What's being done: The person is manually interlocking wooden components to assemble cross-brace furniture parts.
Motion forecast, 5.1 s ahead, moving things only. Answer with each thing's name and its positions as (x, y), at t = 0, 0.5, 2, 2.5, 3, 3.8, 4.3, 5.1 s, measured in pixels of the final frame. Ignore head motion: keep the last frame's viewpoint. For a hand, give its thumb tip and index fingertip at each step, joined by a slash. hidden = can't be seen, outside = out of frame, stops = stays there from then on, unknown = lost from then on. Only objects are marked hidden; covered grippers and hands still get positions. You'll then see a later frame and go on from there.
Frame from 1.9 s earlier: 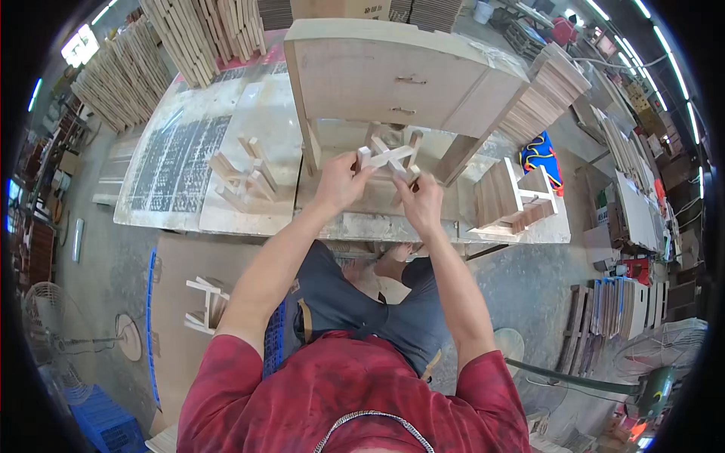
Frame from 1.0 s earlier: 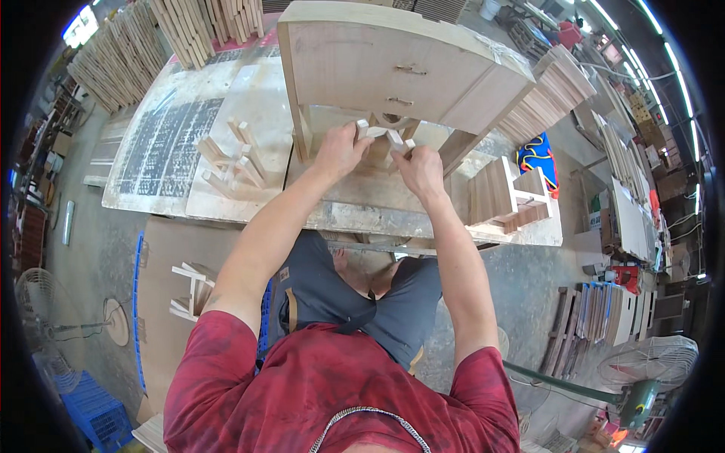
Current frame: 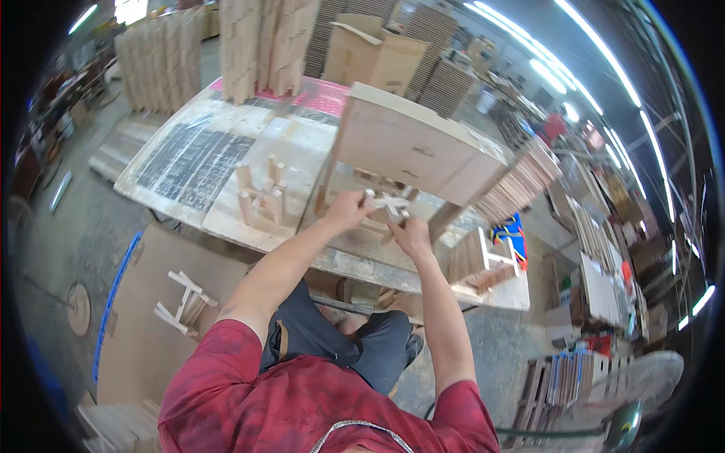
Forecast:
wooden cross-brace assembly: (386, 204) (301, 194) (264, 190) stops
H-shaped wooden piece: hidden hidden (497, 260) (512, 248) (352, 299) (349, 304) (348, 303) (358, 299)
H-shaped wooden piece: hidden (169, 296) hidden (180, 305) (129, 273) (365, 299) (364, 296) (364, 292)
left hand: (374, 204)/(363, 202) (261, 191)/(266, 200) (231, 236)/(215, 219) (189, 325)/(178, 319) (142, 301)/(140, 297) (342, 315)/(340, 312) (348, 312)/(348, 290) (349, 308)/(354, 297)
right hand: (389, 222)/(399, 231) (347, 222)/(348, 203) (509, 267)/(511, 253) (517, 270)/(525, 267) (350, 306)/(355, 305) (353, 324)/(354, 311) (355, 318)/(355, 310) (366, 295)/(363, 299)

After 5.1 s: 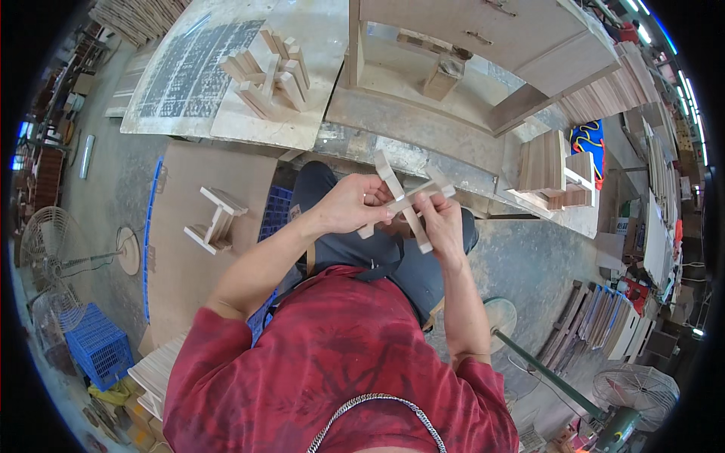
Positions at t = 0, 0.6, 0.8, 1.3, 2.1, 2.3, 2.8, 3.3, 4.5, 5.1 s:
H-shaped wooden piece: (402, 202) (407, 183) (395, 181) (365, 153) (251, 31) (271, 47) (287, 67) (277, 72) hidden hidden
H-shaped wooden piece: (407, 204) (415, 183) (398, 175) (369, 148) (251, 31) (272, 46) (287, 67) (277, 72) hidden hidden
H-shaped wooden piece: hidden hidden hidden hidden hidden hidden hidden hidden (607, 175) (374, 189)
H-shaped wooden piece: (214, 220) (214, 220) (214, 220) (214, 220) (214, 220) (214, 220) (214, 220) (214, 220) (217, 224) (158, 228)
left hand: (390, 215)/(397, 198) (401, 194)/(405, 182) (382, 194)/(387, 179) (356, 166)/(356, 152) (228, 145)/(232, 129) (284, 116)/(248, 94) (297, 113)/(254, 91) (292, 104)/(254, 92) (221, 239)/(214, 237) (184, 241)/(184, 239)
right hand: (413, 195)/(410, 199) (408, 214)/(412, 187) (445, 222)/(459, 195) (454, 190)/(444, 182) (303, 4)/(297, 3) (308, 18)/(301, 18) (316, 41)/(330, 48) (301, 40)/(314, 36) (603, 197)/(611, 195) (384, 203)/(374, 203)

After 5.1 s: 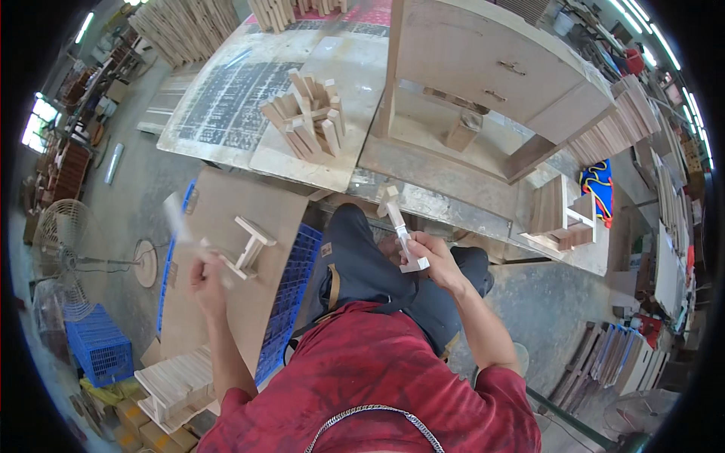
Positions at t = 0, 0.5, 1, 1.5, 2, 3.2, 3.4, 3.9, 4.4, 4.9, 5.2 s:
H-shaped wooden piece: (401, 231) (406, 246) (409, 246) (413, 246) (416, 251) (416, 253) (416, 249) (422, 260) (424, 253) (437, 239) (433, 225)
H-shaped wooden piece: (195, 242) (411, 255) (417, 254) (423, 255) (434, 262) (434, 272) (433, 266) (440, 279) (439, 258) (445, 241) (446, 232)
left hand: (217, 259)/(217, 258) (389, 271)/(389, 259) (401, 263)/(399, 259) (406, 266)/(406, 246) (417, 275)/(422, 250) (414, 278)/(416, 254) (416, 279)/(417, 256) (421, 288)/(424, 259) (427, 272)/(426, 261) (433, 250)/(434, 235) (435, 240)/(437, 226)
right hand: (409, 244)/(400, 244) (415, 268)/(410, 263) (421, 270)/(415, 259) (424, 269)/(420, 263) (426, 273)/(431, 260) (416, 289)/(418, 275) (417, 287)/(420, 275) (419, 295)/(421, 289) (422, 278)/(416, 275) (447, 245)/(445, 234) (442, 234)/(442, 228)

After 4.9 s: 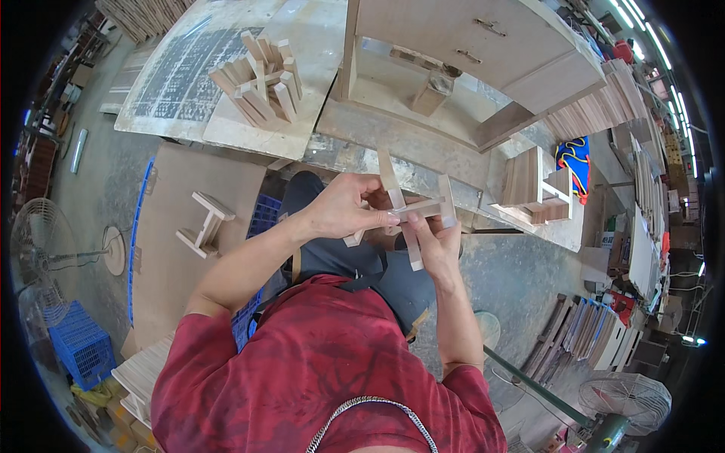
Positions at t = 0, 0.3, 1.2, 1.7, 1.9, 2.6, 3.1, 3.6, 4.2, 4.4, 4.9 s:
H-shaped wooden piece: (399, 208) (394, 193) (437, 101) (435, 94) (439, 87) (437, 87) (436, 88) (439, 90) (422, 97) (387, 119) (258, 22)
H-shaped wooden piece: (408, 211) (409, 200) (434, 100) (430, 91) (429, 84) (426, 84) (424, 86) (427, 87) (422, 99) (384, 118) (257, 23)
left hand: (394, 221)/(395, 204) (397, 209)/(399, 194) (412, 112)/(400, 107) (415, 98)/(403, 96) (421, 92)/(407, 89) (419, 88)/(408, 85) (417, 91)/(406, 88) (418, 94)/(407, 89) (401, 107)/(393, 101) (361, 114)/(359, 119) (284, 108)/(240, 98)
right hand: (410, 215)/(408, 203) (404, 203)/(405, 196) (438, 126)/(448, 132) (440, 113)/(453, 122) (445, 105)/(457, 115) (445, 105)/(456, 116) (443, 107)/(455, 113) (445, 107)/(456, 111) (435, 145)/(440, 138) (447, 158)/(435, 133) (299, 9)/(301, 1)

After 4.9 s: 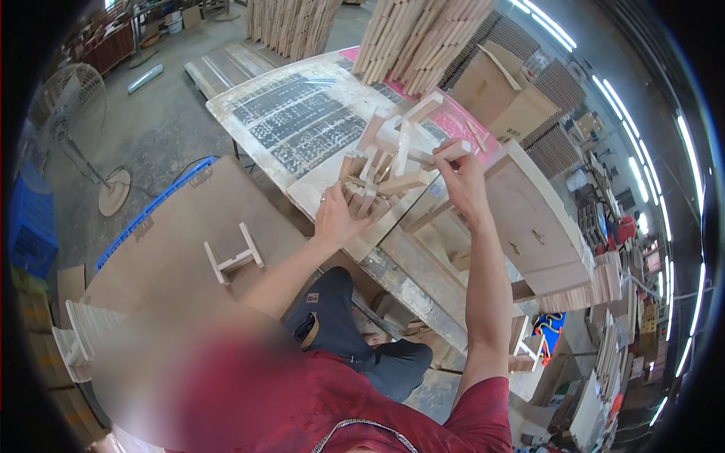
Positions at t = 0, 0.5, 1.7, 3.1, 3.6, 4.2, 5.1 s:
H-shaped wooden piece: (404, 147) (389, 170) (378, 185) hidden hidden hidden hidden
H-shaped wooden piece: (403, 147) (388, 170) (377, 185) hidden hidden hidden hidden
left hand: (370, 215)/(342, 185) (361, 217)/(345, 189) (384, 221)/(346, 186) (375, 221)/(346, 186) (372, 221)/(346, 185) (353, 179)/(368, 160) (346, 181)/(352, 166)
right hand: (436, 160)/(440, 154) (416, 167)/(418, 169) (409, 175)/(419, 182) (404, 187)/(412, 173) (390, 205)/(409, 189) (370, 225)/(399, 200) (378, 236)/(405, 209)

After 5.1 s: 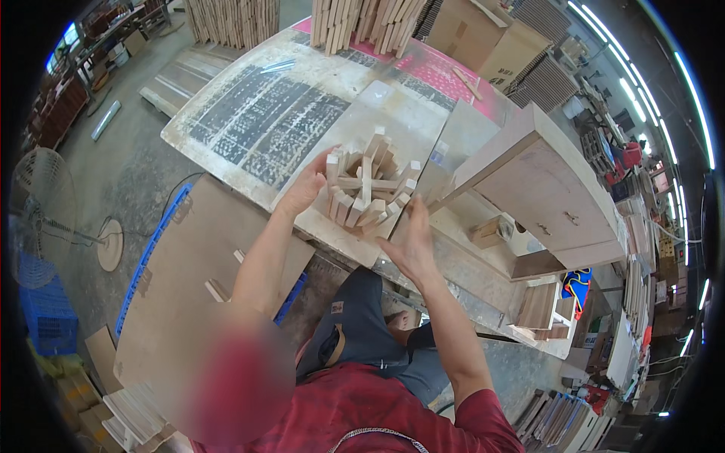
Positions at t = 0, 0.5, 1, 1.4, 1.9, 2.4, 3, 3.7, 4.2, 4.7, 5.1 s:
stack of wooden cross-braces: (368, 185) (352, 193) (342, 201) (343, 195) (352, 205) (431, 237) (405, 146) (417, 148) (399, 153) stops
H-shaped wooden piece: hidden hidden hidden hidden hidden hidden hidden hidden (560, 317) (583, 329) (466, 334)
left hand: (333, 179)/(336, 154) (377, 222)/(327, 186) (376, 217)/(335, 184) (376, 216)/(334, 184) (373, 213)/(339, 188) (355, 201)/(328, 173) (366, 157)/(343, 133) (353, 150)/(339, 126) (235, 240)/(207, 218) (233, 295)/(231, 291) (193, 274)/(186, 269)
right hand: (385, 233)/(409, 196) (367, 203)/(377, 199) (372, 166)/(372, 172) (356, 176)/(365, 184) (352, 182)/(364, 186) (385, 233)/(394, 217) (494, 335)/(490, 336) (518, 344)/(526, 341) (559, 330)/(565, 322) (565, 345)/(567, 347) (461, 355)/(466, 353)

